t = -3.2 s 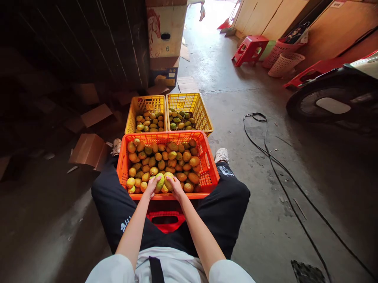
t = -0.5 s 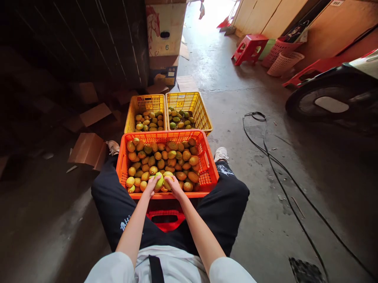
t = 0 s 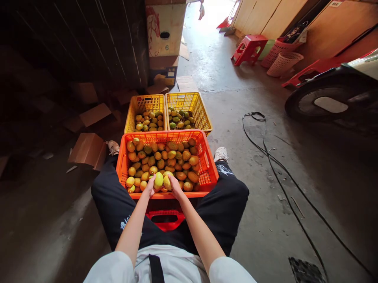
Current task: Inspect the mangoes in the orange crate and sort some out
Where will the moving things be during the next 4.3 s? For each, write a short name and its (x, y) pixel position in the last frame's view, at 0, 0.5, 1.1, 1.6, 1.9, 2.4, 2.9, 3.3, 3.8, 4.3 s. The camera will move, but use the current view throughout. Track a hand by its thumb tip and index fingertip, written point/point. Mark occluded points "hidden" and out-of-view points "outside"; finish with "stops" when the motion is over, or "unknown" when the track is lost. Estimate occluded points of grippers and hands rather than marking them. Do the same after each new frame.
yellow mango: hidden (168, 179) (172, 181) (175, 179) (170, 179) (170, 181) (172, 179) (171, 179) (169, 180) (171, 183)
left hand: (157, 172)/(160, 176) (164, 174)/(160, 176) (153, 169)/(157, 173) (150, 171)/(156, 171) (155, 170)/(156, 174) (150, 172)/(157, 172) (153, 172)/(160, 173) (158, 173)/(156, 174) (157, 172)/(159, 175) (155, 171)/(159, 176)

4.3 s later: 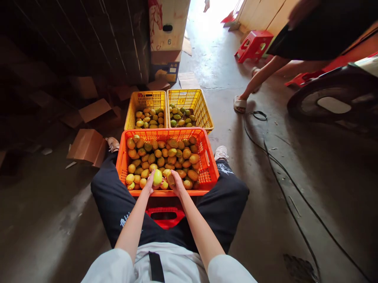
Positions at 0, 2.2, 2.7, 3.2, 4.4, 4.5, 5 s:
right hand: (170, 170)/(170, 172) (170, 171)/(168, 173) (163, 175)/(169, 174) (169, 171)/(169, 174) (172, 171)/(171, 169) (172, 171)/(171, 169) (165, 173)/(170, 171)

